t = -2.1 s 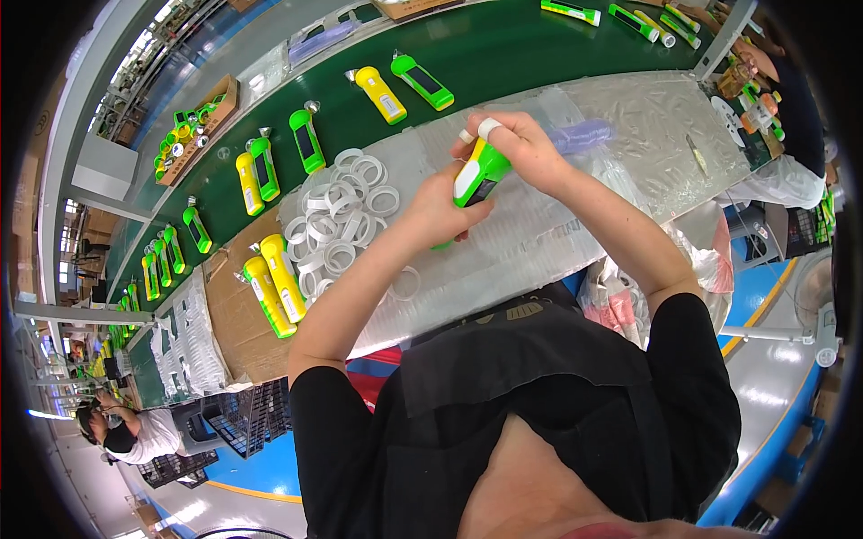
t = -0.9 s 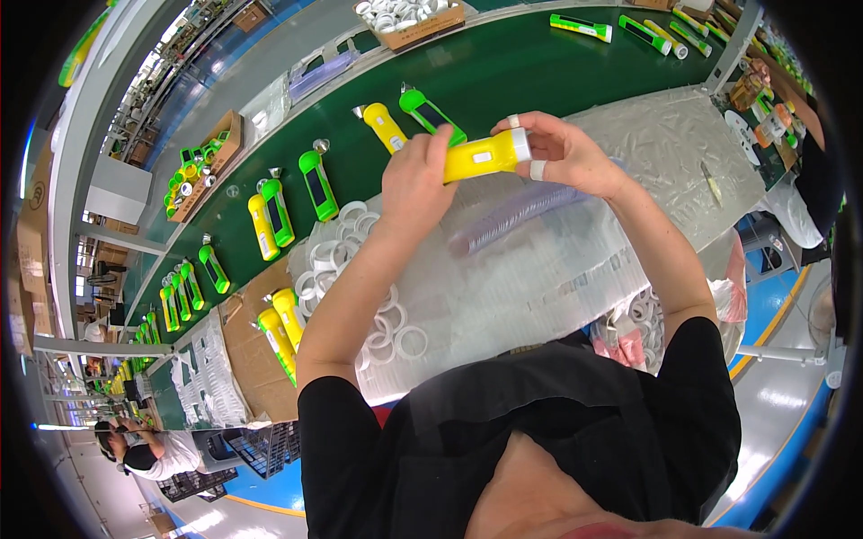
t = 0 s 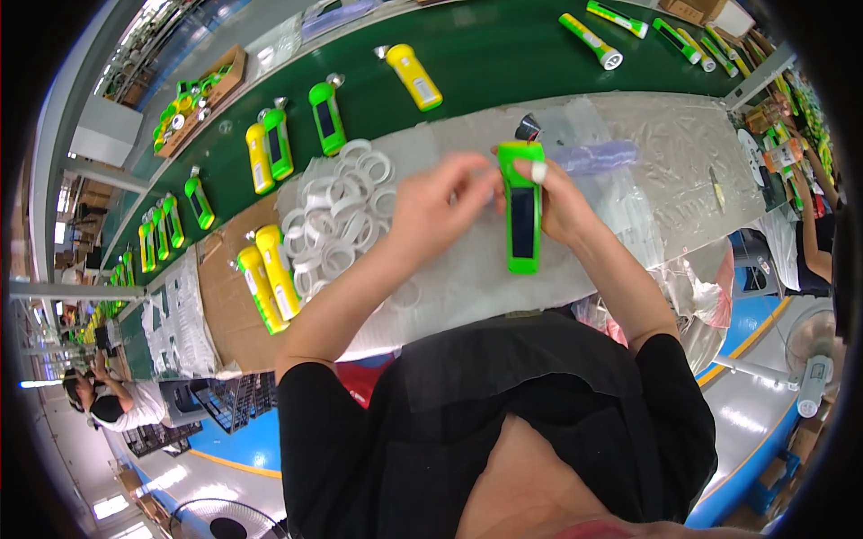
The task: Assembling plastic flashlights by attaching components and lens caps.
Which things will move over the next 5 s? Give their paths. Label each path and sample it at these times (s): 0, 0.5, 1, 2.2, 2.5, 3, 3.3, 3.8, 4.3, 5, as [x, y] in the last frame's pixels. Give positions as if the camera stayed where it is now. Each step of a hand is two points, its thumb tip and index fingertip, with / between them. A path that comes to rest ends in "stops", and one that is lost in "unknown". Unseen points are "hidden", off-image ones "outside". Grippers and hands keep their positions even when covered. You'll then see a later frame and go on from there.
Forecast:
green and yellow flashlight: [522, 206] [480, 308] [518, 282] [505, 301] [494, 310] [494, 242] [486, 236] [489, 235] [511, 237] [514, 239]
white plastic ring: [403, 291] [403, 291] [403, 291] [403, 291] [403, 291] [408, 296] [426, 221] [472, 212] [520, 214] [525, 202]
left hand: [498, 190]/[495, 160] [459, 251]/[469, 222] [481, 203]/[462, 163] [478, 277]/[498, 240] [466, 271]/[492, 249] [412, 305]/[440, 275] [442, 253]/[428, 223] [479, 243]/[469, 212] [532, 243]/[509, 203] [536, 229]/[510, 199]
right hand: [522, 156]/[502, 151] [460, 295]/[445, 262] [518, 230]/[495, 214] [488, 264]/[472, 249] [476, 271]/[459, 258] [478, 224]/[471, 191] [466, 221]/[460, 189] [489, 216]/[475, 166] [548, 226]/[525, 195] [516, 194]/[550, 161]

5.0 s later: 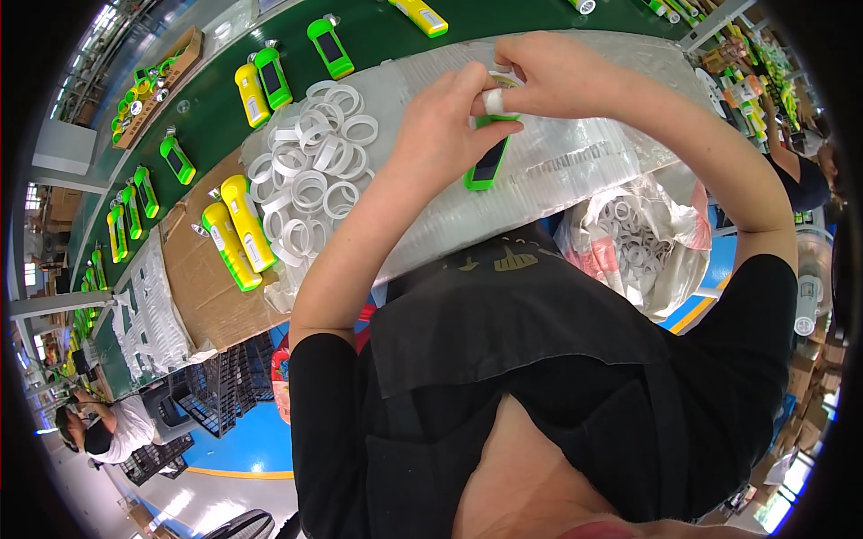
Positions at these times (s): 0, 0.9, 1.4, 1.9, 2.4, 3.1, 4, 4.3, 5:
green and yellow flashlight: [491, 146] [489, 144] [488, 187] [378, 1] [401, 1] stops
green and yellow flashlight: [421, 15] [421, 15] [421, 15] [435, 9] outside [479, 196] [494, 199] [479, 158] [474, 126]
white plastic ring: [502, 92] [499, 89] [463, 109] outside outside [406, 10] stops
left hand: [513, 126]/[485, 94] [514, 127]/[485, 97] [497, 118]/[459, 100] [398, 7]/outside outside/[414, 10] [456, 144]/[474, 129] [459, 165]/[478, 143] [441, 130]/[445, 92] [461, 115]/[446, 93]
right hand: [490, 93]/[517, 66] [489, 106]/[518, 75] [482, 230]/[470, 221] [412, 10]/outside [432, 21]/outside [450, 158]/[432, 146] [468, 170]/[446, 157] [476, 122]/[451, 107] [458, 103]/[443, 78]

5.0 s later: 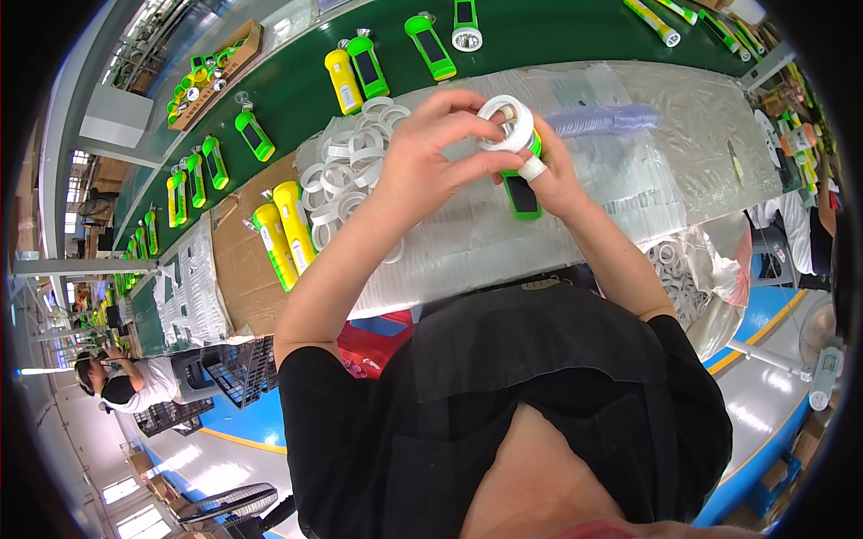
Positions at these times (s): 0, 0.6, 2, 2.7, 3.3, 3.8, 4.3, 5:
green and yellow flashlight: [519, 172] [540, 184] [521, 21] [584, 6] stops
green and yellow flashlight: [430, 47] [430, 47] [430, 47] [527, 142] [523, 252] [544, 227] [533, 234] [532, 163]
white plastic ring: [506, 124] [547, 139] [572, 18] [595, 16] stops
left hand: [507, 159]/[495, 136] [548, 179]/[540, 134] [507, 65]/[489, 25] [522, 160]/[518, 133] [500, 179]/[525, 181] [500, 164]/[486, 124] [500, 194]/[519, 165] [416, 133]/[395, 116]
right hand: [506, 145]/[494, 116] [563, 152]/[552, 107] [565, 9]/[567, 8] [523, 74]/[499, 88] [495, 210]/[479, 191] [539, 169]/[515, 161] [509, 190]/[491, 182] [525, 119]/[510, 103]

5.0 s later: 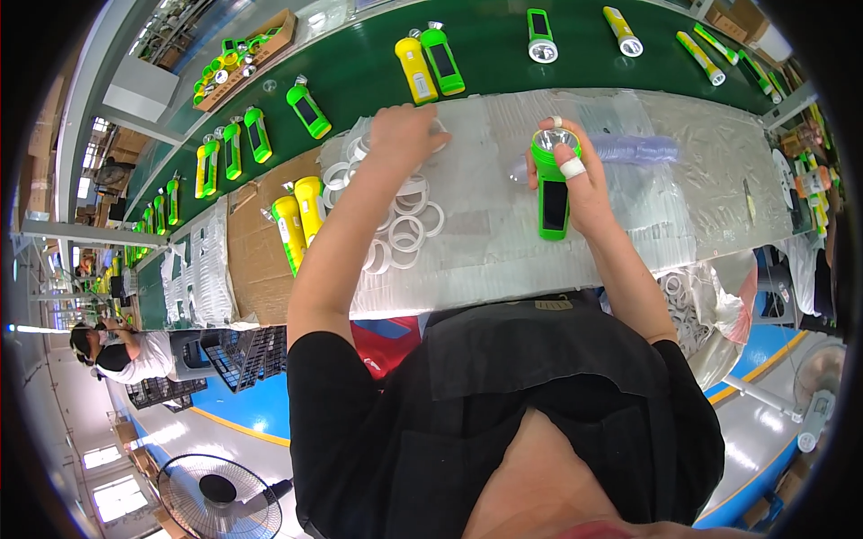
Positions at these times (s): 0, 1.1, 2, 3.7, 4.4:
green and yellow flashlight: [554, 186] [575, 199] [576, 204] [628, 51] [628, 51]
green and yellow flashlight: [442, 61] [442, 61] [442, 61] [557, 230] [569, 242]
white plastic ring: [434, 135] [587, 164] [602, 163] [637, 60] [637, 60]
left hand: [443, 143]/[423, 124] [580, 200]/[581, 157] [592, 193]/[597, 154] [534, 126]/[548, 116] [535, 175]/[519, 138]
right hand: [553, 144]/[540, 125] [600, 183]/[592, 143] [588, 188]/[604, 151] [549, 194]/[522, 177] [578, 181]/[556, 169]

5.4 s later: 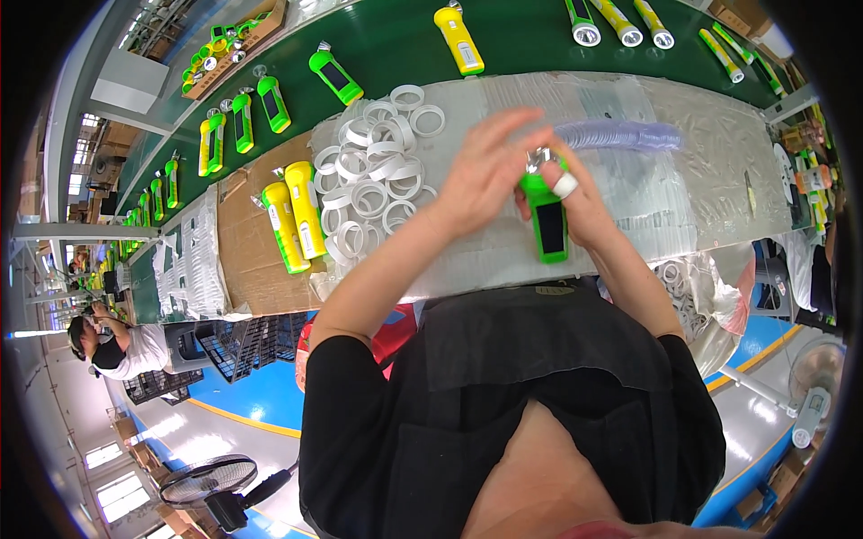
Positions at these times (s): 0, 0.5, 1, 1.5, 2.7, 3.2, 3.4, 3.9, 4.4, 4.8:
green and yellow flashlight: [547, 209] [555, 181] [564, 188] [581, 201] [581, 206] [587, 204] [588, 201] [588, 170] [559, 8] [578, 13]
green and yellow flashlight: [458, 40] [458, 40] [458, 40] [458, 40] [458, 40] [458, 40] [458, 40] [458, 40] [497, 34] [540, 101]
white plastic ring: [427, 120] [487, 90] [550, 141] [598, 162] [612, 155] [618, 157] [619, 155] [643, 143] [615, 67] [596, 29]
left hand: [524, 160]/[542, 129] [474, 108]/[479, 86] [541, 181]/[549, 146] [595, 197]/[590, 156] [608, 185]/[605, 150] [611, 188]/[609, 151] [613, 186]/[613, 150] [587, 193]/[594, 136] [535, 55]/[516, 30] [548, 148]/[553, 117]
right hand: [542, 159]/[522, 145] [534, 149]/[526, 123] [558, 150]/[545, 106] [614, 180]/[593, 139] [613, 177]/[625, 128] [610, 173]/[615, 131] [611, 163]/[618, 131] [636, 136]/[611, 105] [565, 11]/[585, 7] [522, 61]/[516, 70]

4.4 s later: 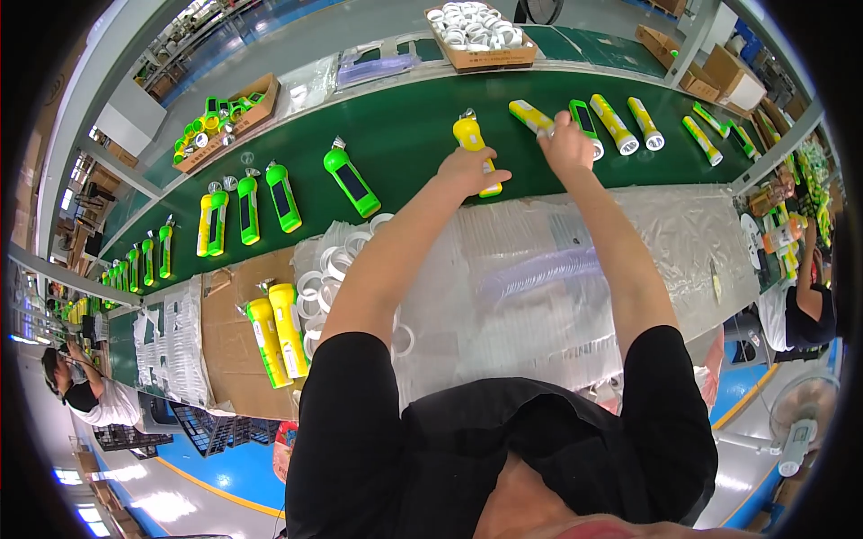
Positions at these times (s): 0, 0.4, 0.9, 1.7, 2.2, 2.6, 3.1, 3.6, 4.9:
green and yellow flashlight: [537, 121] [556, 149] stops
green and yellow flashlight: [476, 155] [512, 246] [509, 393] [536, 377] [504, 383] [519, 319] [519, 321] [532, 330] [540, 340]
white plastic ring: [587, 222] [574, 172] stops
white plastic ring: [383, 222] [383, 222] [383, 222] [383, 222] [383, 222] [385, 218] [507, 273] [535, 278] [564, 280]
left hand: [511, 173]/[495, 144] [517, 282]/[523, 251] [489, 308]/[499, 304] [492, 298]/[486, 259] [488, 328]/[510, 305] [403, 212]/[379, 184] [503, 303]/[502, 278] [524, 317]/[530, 284] [561, 308]/[557, 281]
right hand: [543, 123]/[562, 116] [497, 196]/[492, 198] [486, 375]/[472, 335] [535, 315]/[516, 302] [493, 326]/[475, 311] [514, 279]/[508, 254] [509, 284]/[503, 254] [540, 296]/[547, 253] [565, 281]/[587, 257]

